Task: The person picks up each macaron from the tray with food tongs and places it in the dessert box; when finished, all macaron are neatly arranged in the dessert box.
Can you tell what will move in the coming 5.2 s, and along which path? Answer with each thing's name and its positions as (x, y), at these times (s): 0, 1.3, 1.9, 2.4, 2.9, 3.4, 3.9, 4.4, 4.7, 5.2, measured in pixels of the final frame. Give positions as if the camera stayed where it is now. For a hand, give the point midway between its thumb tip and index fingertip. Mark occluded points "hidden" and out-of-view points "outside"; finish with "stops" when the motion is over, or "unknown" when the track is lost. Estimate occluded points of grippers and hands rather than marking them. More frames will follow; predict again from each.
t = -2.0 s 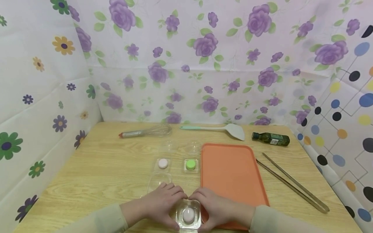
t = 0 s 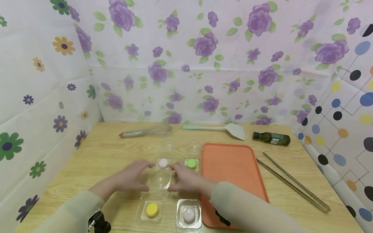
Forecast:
clear plastic dome lid: (160, 179) (160, 174) (158, 177) (157, 185) (151, 200) (150, 206) stops
left hand: (151, 175) (154, 171) (153, 171) (153, 182) (149, 198) (146, 206) (147, 206) (156, 177) (167, 162) (177, 147)
right hand: (167, 176) (165, 163) (162, 172) (161, 183) (157, 198) (155, 205) (156, 207) (170, 174) (182, 161) (193, 150)

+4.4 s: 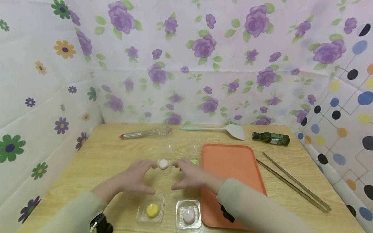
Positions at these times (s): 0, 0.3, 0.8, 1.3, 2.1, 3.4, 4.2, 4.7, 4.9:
left hand: (156, 177) (167, 162) (177, 148) (182, 143) (188, 142) (189, 141) (189, 143) stops
right hand: (170, 175) (182, 162) (193, 151) (198, 145) (197, 144) (199, 137) (197, 137) (195, 141) (195, 144)

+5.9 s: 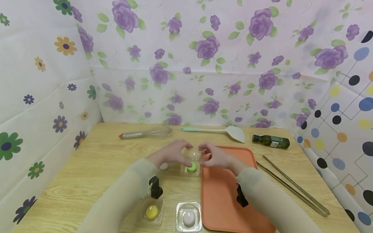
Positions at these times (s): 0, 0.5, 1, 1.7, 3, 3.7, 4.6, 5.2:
clear plastic dome lid: (194, 157) (193, 163) (192, 164) stops
clear plastic dome lid: hidden hidden hidden hidden (170, 149) (170, 149) (174, 143) (178, 142)
left hand: (190, 155) (189, 161) (188, 163) (187, 163) (167, 147) (164, 149) (165, 140) (169, 141)
right hand: (197, 154) (197, 161) (197, 164) (196, 163) (180, 151) (174, 151) (179, 145) (183, 141)

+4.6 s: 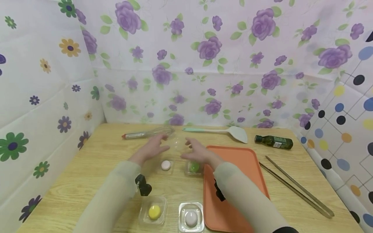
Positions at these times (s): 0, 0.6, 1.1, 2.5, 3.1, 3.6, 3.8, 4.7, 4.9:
clear plastic dome lid: (177, 144) (180, 143) (183, 143) (179, 146) (174, 147) (171, 148) (172, 149) (165, 162) (165, 162)
left hand: (167, 140) (171, 141) (172, 143) (172, 143) (171, 144) (167, 146) (167, 147) (159, 159) (159, 161)
right hand: (181, 145) (185, 141) (185, 142) (180, 136) (177, 141) (173, 146) (172, 147) (166, 161) (166, 162)

